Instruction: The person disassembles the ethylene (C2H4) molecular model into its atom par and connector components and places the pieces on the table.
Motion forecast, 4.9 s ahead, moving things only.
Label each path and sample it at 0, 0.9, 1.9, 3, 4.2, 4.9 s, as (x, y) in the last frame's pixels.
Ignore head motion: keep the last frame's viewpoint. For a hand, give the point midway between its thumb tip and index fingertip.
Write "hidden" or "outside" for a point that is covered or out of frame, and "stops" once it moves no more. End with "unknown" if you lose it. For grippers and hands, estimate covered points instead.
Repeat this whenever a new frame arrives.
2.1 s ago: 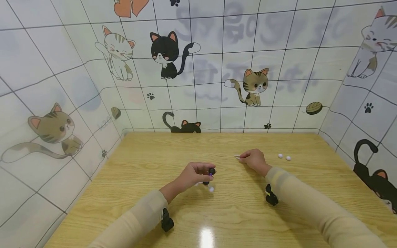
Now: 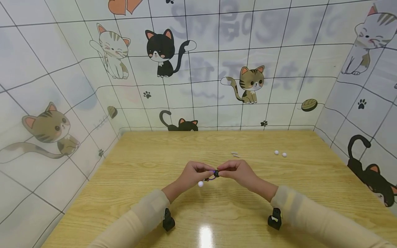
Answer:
molecule model core (black ball with grey sticks and white ball): (207, 178) (208, 178) (208, 174) (211, 169) (213, 170) (215, 171)
black atom ball: (216, 174) (219, 173) (219, 168) (223, 166) (224, 168) hidden
purple connector stick: hidden hidden hidden (214, 164) (219, 167) (223, 170)
purple connector stick: (212, 179) (214, 178) (213, 172) (217, 169) (219, 170) hidden

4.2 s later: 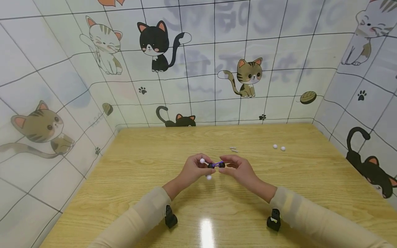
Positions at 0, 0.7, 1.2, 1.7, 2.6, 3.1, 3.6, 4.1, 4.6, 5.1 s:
molecule model core (black ball with grey sticks and white ball): (211, 166) (212, 168) (213, 168) (212, 167) (215, 168) (218, 168) (204, 164) (205, 166) (206, 168) (202, 170)
black atom ball: (222, 164) hidden hidden (216, 165) (219, 165) (222, 165) (210, 163) (215, 163) (219, 170) (218, 172)
purple connector stick: (216, 163) (221, 166) (222, 167) (221, 166) (222, 168) (225, 169) (244, 156) (237, 163) (233, 164) (232, 166)
white atom ball: (202, 161) (204, 161) (205, 161) (205, 160) (208, 161) (212, 162) (197, 158) (198, 159) (201, 160) (197, 166)
left hand: (216, 168) (218, 169) (218, 169) (217, 169) (221, 169) (224, 170) (211, 166) (212, 168) (213, 171) (214, 173)
right hand: (222, 163) (219, 168) (220, 169) (221, 168) (226, 169) (229, 170) (247, 158) (241, 160) (239, 166) (237, 169)

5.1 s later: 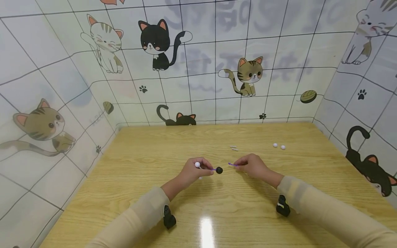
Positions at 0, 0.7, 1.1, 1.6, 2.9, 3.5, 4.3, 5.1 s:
black atom ball: (219, 170) (220, 171) (220, 170) (220, 170) (219, 167) (221, 167) (233, 161) (250, 156)
right hand: (238, 167) (236, 167) (236, 166) (236, 165) (225, 167) (221, 168) (234, 162) (252, 157)

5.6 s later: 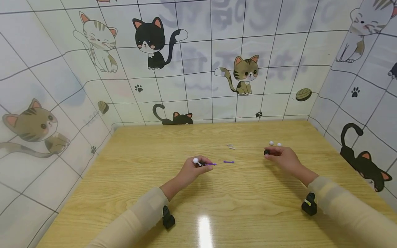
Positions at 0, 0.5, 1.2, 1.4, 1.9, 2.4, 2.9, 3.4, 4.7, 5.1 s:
molecule model core (black ball with grey sticks and white ball): (202, 164) (202, 165) (206, 165) (207, 164) (207, 164) (207, 165) (208, 167) (209, 168) (212, 170) (212, 171)
black atom ball: (267, 152) (275, 153) (281, 154) stops
purple connector stick: (211, 164) (211, 165) (215, 164) (216, 164) (216, 164) (216, 164) (217, 165) (218, 167) stops
white atom ball: (195, 161) (196, 161) (201, 159) (202, 158) (202, 158) (202, 158) (202, 160) (203, 161) (203, 165) (203, 165)
right hand: (267, 152) (276, 153) (282, 155) (284, 155) (283, 154) (282, 154) (279, 151) (260, 154) (223, 169) (224, 170)

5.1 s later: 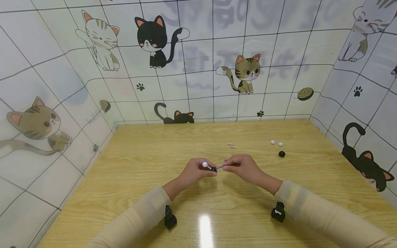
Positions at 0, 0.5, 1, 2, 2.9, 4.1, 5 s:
molecule model core (black ball with grey sticks and white ball): (213, 169) (207, 167) stops
purple connector stick: (221, 167) (233, 158) (237, 159) (231, 165) stops
white atom ball: (205, 164) (199, 162) (196, 162) (198, 162) (206, 160) (213, 165) (218, 170)
left hand: (219, 171) (214, 169) (209, 170) (211, 170) (212, 171) (214, 169) (217, 171)
right hand: (226, 168) (237, 160) (243, 160) (237, 166) (237, 166) (231, 164) (220, 171)

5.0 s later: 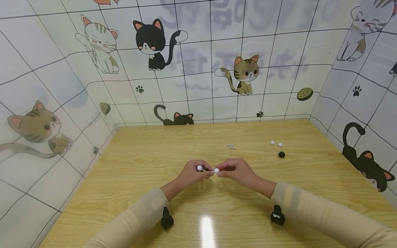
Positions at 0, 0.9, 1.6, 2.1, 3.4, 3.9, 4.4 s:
white atom ball: (216, 171) (218, 170) (231, 162) (253, 147) (288, 145) stops
right hand: (219, 172) (218, 172) (231, 163) (255, 148) (289, 145) stops

